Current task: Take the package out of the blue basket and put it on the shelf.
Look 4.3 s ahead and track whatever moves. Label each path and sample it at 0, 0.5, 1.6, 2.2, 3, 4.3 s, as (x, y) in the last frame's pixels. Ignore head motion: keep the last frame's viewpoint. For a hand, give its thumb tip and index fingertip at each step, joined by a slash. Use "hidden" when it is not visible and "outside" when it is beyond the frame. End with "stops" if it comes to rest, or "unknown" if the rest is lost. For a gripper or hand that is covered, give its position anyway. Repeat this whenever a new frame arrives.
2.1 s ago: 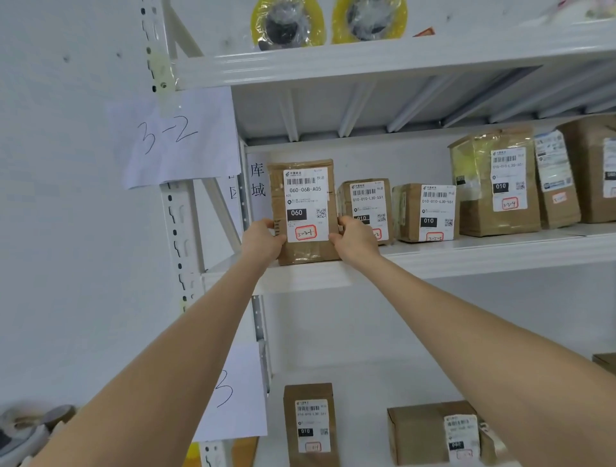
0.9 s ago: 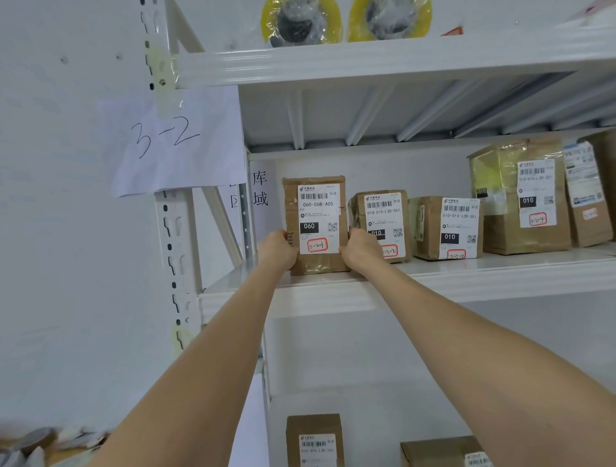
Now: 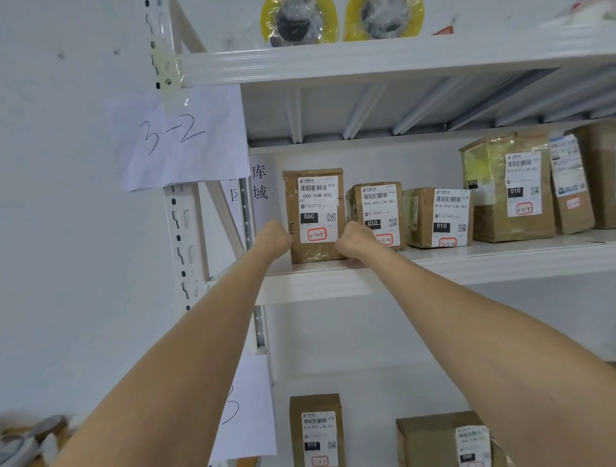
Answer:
left hand: (278, 238)/(286, 241) (372, 223)/(371, 214) outside outside outside outside
right hand: (341, 242)/(342, 238) (402, 240)/(424, 215) outside outside outside outside

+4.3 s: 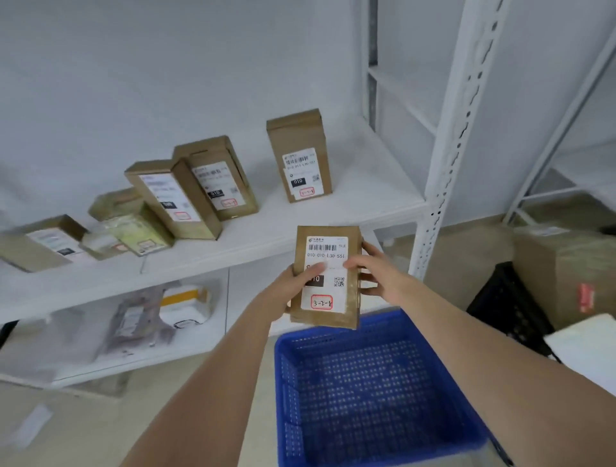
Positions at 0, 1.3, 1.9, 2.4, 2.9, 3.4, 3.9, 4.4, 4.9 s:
brown cardboard package labelled 010, 3-2-8: (326, 275) (90, 207) outside hidden hidden outside outside outside outside
left hand: (328, 265)/(324, 271) (61, 192)/(98, 186) outside unknown
right hand: (343, 270)/(350, 244) (123, 218)/(153, 185) outside unknown

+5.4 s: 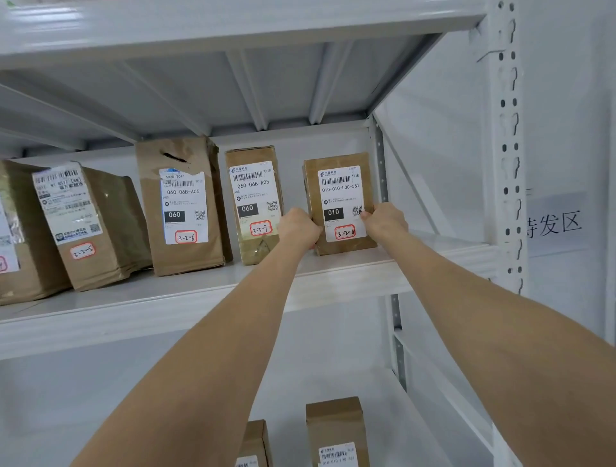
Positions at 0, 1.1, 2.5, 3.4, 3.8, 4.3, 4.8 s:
left hand: (315, 230)/(317, 233) (229, 258)/(231, 246) outside outside outside outside outside
right hand: (363, 210)/(366, 217) (267, 244)/(292, 220) outside outside outside outside outside

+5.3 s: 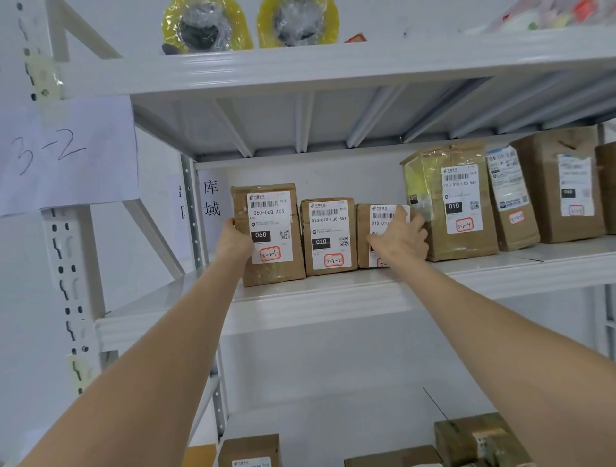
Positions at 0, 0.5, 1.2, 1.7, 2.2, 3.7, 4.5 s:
small cardboard box labelled 010, 3-2-2: (329, 236) (317, 235) stops
large yellow-taped cardboard box, 3-2-4: (451, 201) (451, 201) (451, 201) (443, 202) (452, 201) (428, 204) (428, 204)
narrow cardboard box with blue-white label, 3-2-5: (512, 197) (512, 197) (513, 196) (503, 197) (511, 196) (498, 199) (498, 199)
left hand: (242, 234)/(236, 220) (360, 208)/(350, 185) (463, 222)/(432, 196) (449, 225)/(419, 195) (458, 222)/(433, 211) (495, 207)/(488, 191) (586, 210)/(554, 198)
right hand: (370, 235)/(400, 208) (422, 227)/(453, 198) (508, 215)/(545, 196) (491, 220)/(522, 197) (491, 218)/(521, 202) (513, 212)/(543, 190) outside

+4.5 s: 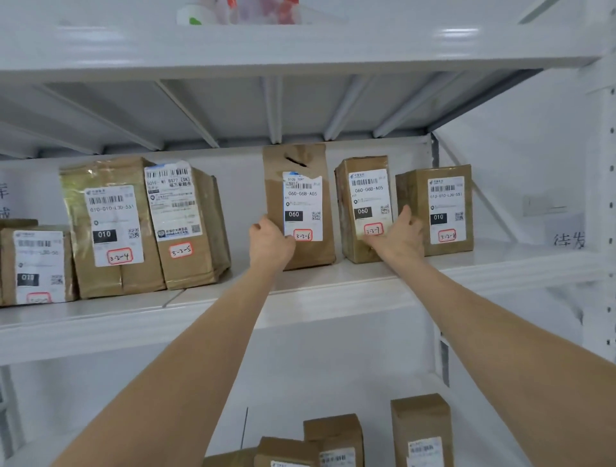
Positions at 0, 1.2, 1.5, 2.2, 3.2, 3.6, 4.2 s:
tall cardboard box with torn slot, 3-2-6: (299, 205) (296, 205) (278, 207) (248, 207) stops
narrow taped cardboard box labelled 060, 3-2-7: (367, 208) (351, 210) (335, 212) (307, 214) stops
brown cardboard package labelled 010, 3-2-8: (438, 210) (438, 210) (438, 210) (438, 210) (436, 210) (432, 210) (397, 214)
left hand: (290, 237)/(269, 221) (279, 237)/(270, 226) (257, 239)/(245, 230) (258, 234)/(252, 215) (429, 229)/(413, 218) (437, 233)/(432, 222) (391, 237)/(388, 232)
right hand: (361, 236)/(407, 206) (352, 234)/(360, 224) (340, 236)/(347, 225) (309, 235)/(317, 230) (481, 232)/(489, 219) (463, 237)/(452, 226) (436, 238)/(423, 230)

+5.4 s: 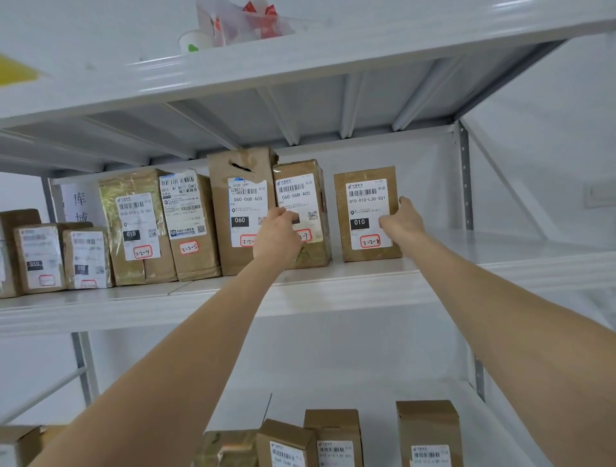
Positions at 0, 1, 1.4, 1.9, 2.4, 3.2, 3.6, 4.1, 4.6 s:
brown cardboard package labelled 010, 3-2-8: (368, 214) (351, 213) (353, 232) (353, 232) (353, 232) (353, 232) hidden hidden hidden
flat brown cardboard box with 010 label: (334, 442) (334, 442) (334, 442) (334, 442) (334, 442) (334, 442) (334, 451) (380, 461) outside
upright brown cardboard box with 010 label: (429, 438) (429, 438) (429, 438) (429, 438) (429, 438) (429, 438) (431, 450) (462, 463) outside
left hand: (288, 231)/(293, 213) (289, 244)/(288, 224) (251, 295)/(256, 269) (173, 461)/(183, 422) outside (350, 440)/(349, 398) (339, 439)/(340, 404) (391, 446)/(386, 414) (406, 464)/(402, 408)
right hand: (386, 220)/(393, 205) (361, 231)/(385, 207) (299, 285)/(310, 240) (210, 462)/(233, 393) outside/(276, 459) (416, 438)/(418, 396) (409, 425)/(402, 392) (444, 430)/(426, 413) (453, 459)/(438, 405)

